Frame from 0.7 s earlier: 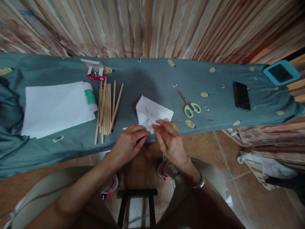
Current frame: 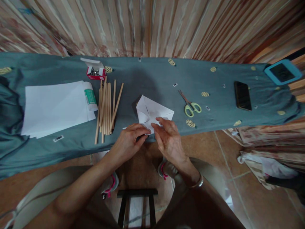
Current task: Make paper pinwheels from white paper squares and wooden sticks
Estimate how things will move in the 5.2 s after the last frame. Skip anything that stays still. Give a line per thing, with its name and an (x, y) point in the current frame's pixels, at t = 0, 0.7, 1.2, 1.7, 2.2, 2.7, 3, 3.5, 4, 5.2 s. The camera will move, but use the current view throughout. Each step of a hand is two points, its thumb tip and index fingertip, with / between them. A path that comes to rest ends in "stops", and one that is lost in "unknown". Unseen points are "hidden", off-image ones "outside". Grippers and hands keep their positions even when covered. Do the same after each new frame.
left hand: (147, 135)/(152, 134) (147, 134)/(152, 134) (146, 135)/(151, 134) (143, 135)/(150, 128) (133, 122)/(141, 117) (150, 138)/(153, 134) (147, 136)/(149, 132) (144, 137)/(149, 131) (144, 140)/(150, 134) (145, 139)/(150, 133)
right hand: (157, 132)/(150, 125) (156, 131)/(149, 123) (159, 128)/(150, 121) (171, 117)/(168, 107) (167, 126)/(165, 120) (171, 127)/(164, 121) (167, 129)/(159, 124) (157, 131)/(151, 127) (157, 134)/(148, 125) (156, 134)/(147, 126)

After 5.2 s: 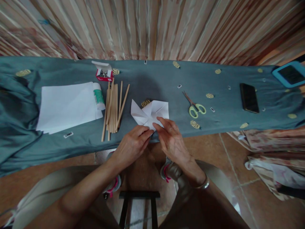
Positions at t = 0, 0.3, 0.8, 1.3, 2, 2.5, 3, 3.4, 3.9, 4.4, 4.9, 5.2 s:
left hand: (149, 138)/(154, 133) (149, 138)/(154, 133) (149, 137)/(153, 133) (148, 137)/(154, 133) (146, 137)/(154, 129) (141, 135)/(150, 127) (153, 138)/(156, 127) (150, 136)/(154, 132) (152, 134)/(155, 130) (156, 136)/(156, 131) (156, 134)/(155, 132) (155, 132)/(155, 131)
right hand: (160, 133)/(152, 125) (159, 132)/(152, 125) (155, 128)/(150, 123) (164, 122)/(155, 114) (172, 118)/(171, 108) (174, 122)/(174, 107) (183, 119)/(180, 109) (178, 123)/(174, 112) (177, 125)/(170, 115) (176, 126)/(169, 116) (176, 124)/(169, 116) (179, 124)/(171, 116)

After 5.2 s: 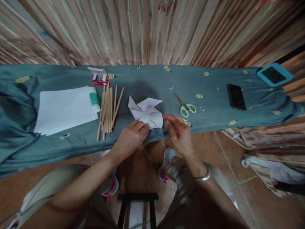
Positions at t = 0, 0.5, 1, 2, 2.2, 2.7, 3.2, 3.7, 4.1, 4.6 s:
left hand: (148, 131)/(148, 130) (147, 131)/(148, 130) (146, 128)/(147, 129) (145, 134)/(149, 128) (145, 134)/(150, 129) (144, 131)/(148, 128) (143, 129)/(148, 126) stops
right hand: (169, 122)/(161, 116) (167, 126)/(158, 123) (158, 125)/(152, 122) (152, 130)/(147, 121) (152, 128)/(148, 119) (150, 126)/(147, 119) (150, 129)/(144, 121) (149, 128)/(143, 121) (148, 128)/(143, 120) (151, 122)/(145, 113)

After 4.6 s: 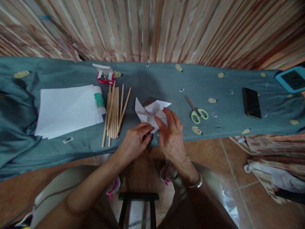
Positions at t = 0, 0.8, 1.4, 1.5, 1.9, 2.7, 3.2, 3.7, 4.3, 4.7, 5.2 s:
left hand: (151, 133)/(156, 130) (151, 134)/(157, 131) (150, 133)/(156, 131) (150, 134)/(156, 132) (150, 134)/(156, 132) (149, 134)/(155, 131) (149, 134)/(154, 132) (136, 131)/(140, 129) (142, 135)/(143, 130) (154, 141)/(158, 137) (152, 133)/(157, 129)
right hand: (161, 128)/(154, 118) (157, 129)/(152, 121) (158, 128)/(152, 120) (157, 127)/(151, 120) (154, 125)/(150, 122) (157, 126)/(150, 119) (155, 124)/(149, 120) (159, 123)/(150, 118) (164, 122)/(156, 113) (164, 119)/(159, 110) (163, 121)/(158, 113)

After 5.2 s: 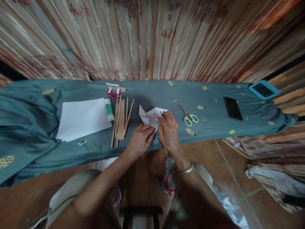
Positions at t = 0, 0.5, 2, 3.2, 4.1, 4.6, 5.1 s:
left hand: (153, 134)/(157, 131) (152, 134)/(156, 130) (151, 133)/(153, 130) (153, 121)/(141, 105) unknown
right hand: (162, 124)/(157, 118) (160, 127)/(154, 123) (157, 127)/(152, 122) (157, 127)/(152, 122) (160, 128)/(153, 121) (164, 130)/(156, 121) (166, 134)/(155, 123)

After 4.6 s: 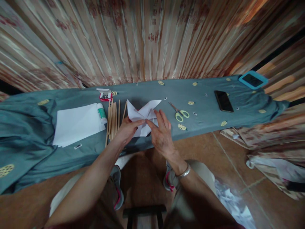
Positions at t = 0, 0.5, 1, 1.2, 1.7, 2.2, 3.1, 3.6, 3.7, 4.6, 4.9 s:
white folded paper pinwheel: (144, 118) (144, 120) (144, 121) (143, 121) (144, 121) (144, 121) (146, 120) (147, 120) (147, 120) (142, 121) (146, 128)
left hand: (147, 121)/(144, 116) (148, 124)/(144, 118) (147, 124)/(144, 120) (146, 121)/(142, 118) (146, 121)/(141, 119) (147, 121)/(142, 120) (149, 121)/(144, 120) (150, 122)/(145, 119) (150, 123)/(145, 119) (144, 123)/(140, 117) (147, 130)/(143, 124)
right hand: (154, 128)/(145, 120) (155, 131)/(144, 122) (155, 134)/(144, 125) (151, 134)/(147, 124) (149, 133)/(148, 133) (151, 127)/(152, 129) (150, 121)/(153, 126) (151, 121)/(153, 126) (151, 121)/(154, 126) (160, 124)/(161, 120) (153, 131)/(157, 118)

